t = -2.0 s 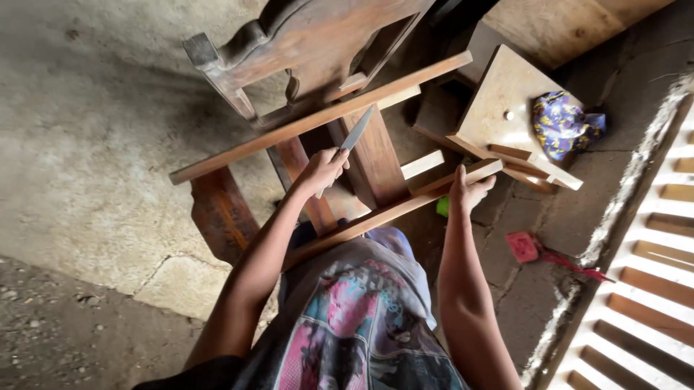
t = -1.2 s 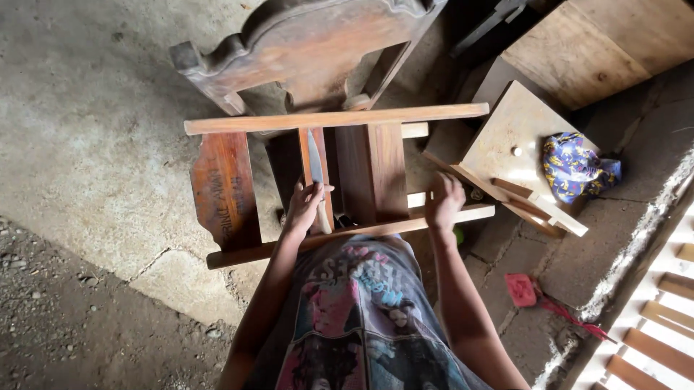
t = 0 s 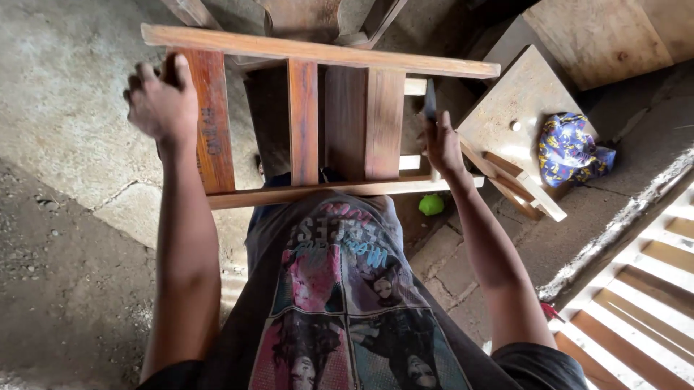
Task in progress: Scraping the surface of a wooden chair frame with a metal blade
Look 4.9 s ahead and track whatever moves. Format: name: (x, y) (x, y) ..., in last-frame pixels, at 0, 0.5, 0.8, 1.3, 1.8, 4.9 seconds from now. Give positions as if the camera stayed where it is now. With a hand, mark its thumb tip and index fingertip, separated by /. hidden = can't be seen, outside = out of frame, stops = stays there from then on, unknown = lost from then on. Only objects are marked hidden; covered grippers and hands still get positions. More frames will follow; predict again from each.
small wooden chair frame: (317, 125) (315, 124) (313, 121) (314, 121) (312, 119) (304, 114)
metal knife with pale handle: (432, 125) (416, 155) (411, 157) (413, 150) (417, 154) (399, 106)
left hand: (179, 54)/(155, 75) (206, 51)/(164, 71) (206, 45)/(164, 66) (211, 47)/(165, 67) (208, 45)/(161, 66) (333, 107)/(355, 90)
right hand: (426, 119)/(428, 118) (399, 140)/(421, 163) (402, 145)/(413, 165) (409, 135)/(412, 156) (408, 137)/(412, 155) (420, 88)/(416, 113)

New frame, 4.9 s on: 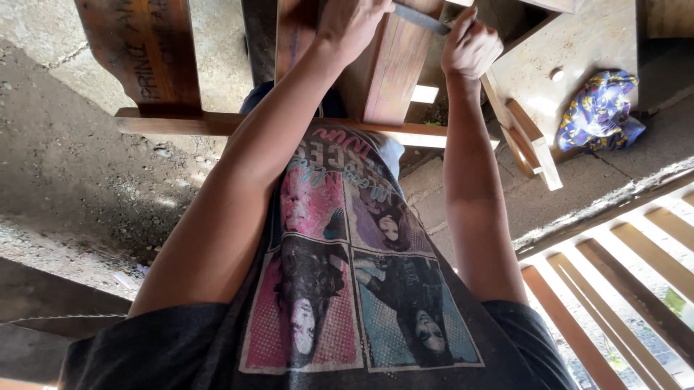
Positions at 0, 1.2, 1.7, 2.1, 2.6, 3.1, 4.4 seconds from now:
metal knife with pale handle: (439, 27) outside (443, 43) (423, 93) outside outside (461, 37)
left hand: (352, 8)/outside outside (377, 32)/(375, 33) (362, 88)/(357, 89) outside outside (394, 13)/(392, 10)
right hand: (476, 10)/(458, 42) outside (470, 26)/(458, 58) (443, 75)/(440, 102) outside outside/(471, 11) (491, 18)/(475, 45)

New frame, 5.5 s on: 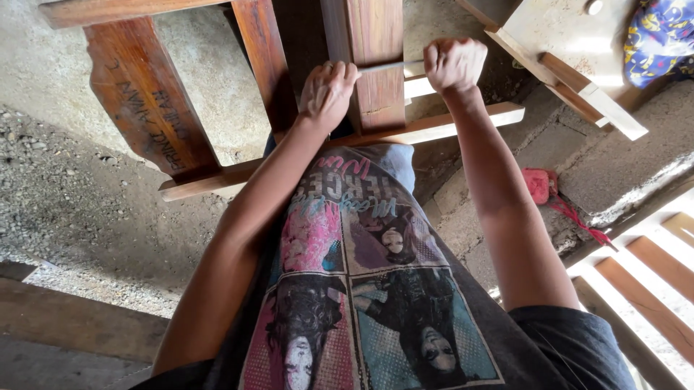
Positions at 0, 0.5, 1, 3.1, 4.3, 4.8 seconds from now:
metal knife with pale handle: (414, 63) (408, 85) (400, 12) (408, 30) hidden hidden
left hand: (355, 77)/(349, 75) (359, 87)/(353, 90) (356, 18)/(340, 21) (359, 40)/(352, 38) unknown
right hand: (437, 44)/(438, 69) (419, 68)/(434, 91) (391, 20)/(429, 13) unknown

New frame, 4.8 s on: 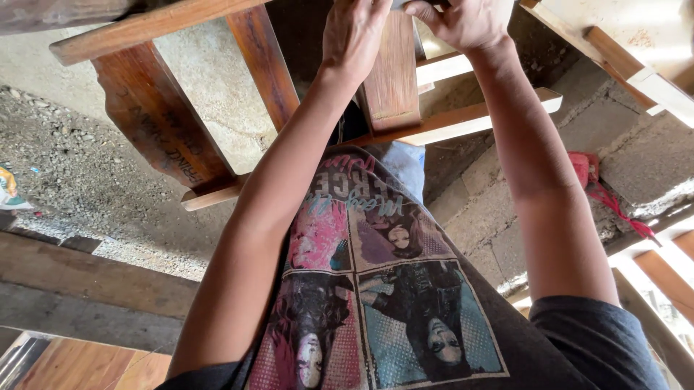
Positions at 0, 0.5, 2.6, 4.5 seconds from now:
metal knife with pale handle: hidden (424, 23) (427, 40) (419, 50)

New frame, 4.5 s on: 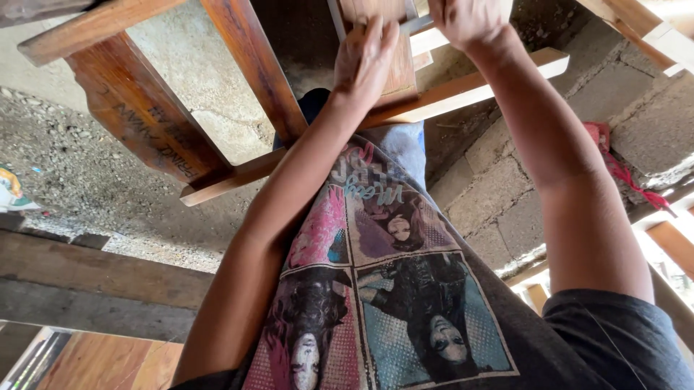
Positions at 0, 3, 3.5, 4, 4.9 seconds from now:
small wooden chair frame: (276, 54) hidden hidden hidden (240, 73)
metal knife with pale handle: (425, 23) outside (405, 38) outside outside
right hand: outside/(447, 12) outside (397, 36)/(419, 40) outside outside

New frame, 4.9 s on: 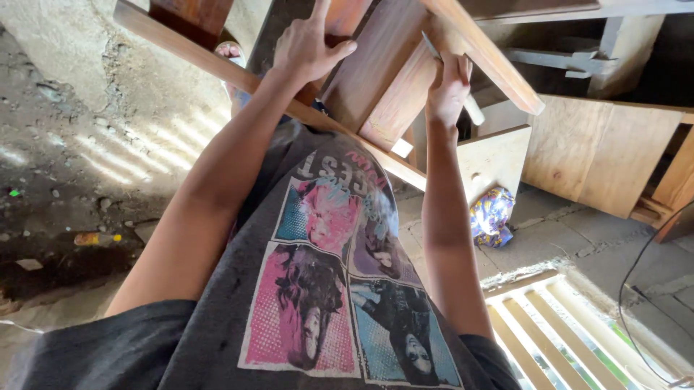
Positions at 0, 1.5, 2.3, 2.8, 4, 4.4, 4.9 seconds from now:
small wooden chair frame: (342, 49) (376, 56) (384, 61) (384, 62) (376, 62) (372, 65) (395, 53)
metal knife with pale handle: (447, 70) (461, 96) (458, 118) (484, 90) (459, 96) (472, 92) (454, 130)
left hand: (354, 45)/outside (381, 56)/(364, 5) (387, 57)/(370, 3) (390, 56)/(371, 3) (389, 52)/(364, 2) (383, 56)/(363, 5) (396, 54)/outside
right hand: (439, 61)/(439, 55) (452, 95)/(453, 92) (458, 114)/(451, 105) (471, 75)/(467, 73) (450, 88)/(444, 80) (458, 88)/(452, 90) (448, 130)/(442, 114)

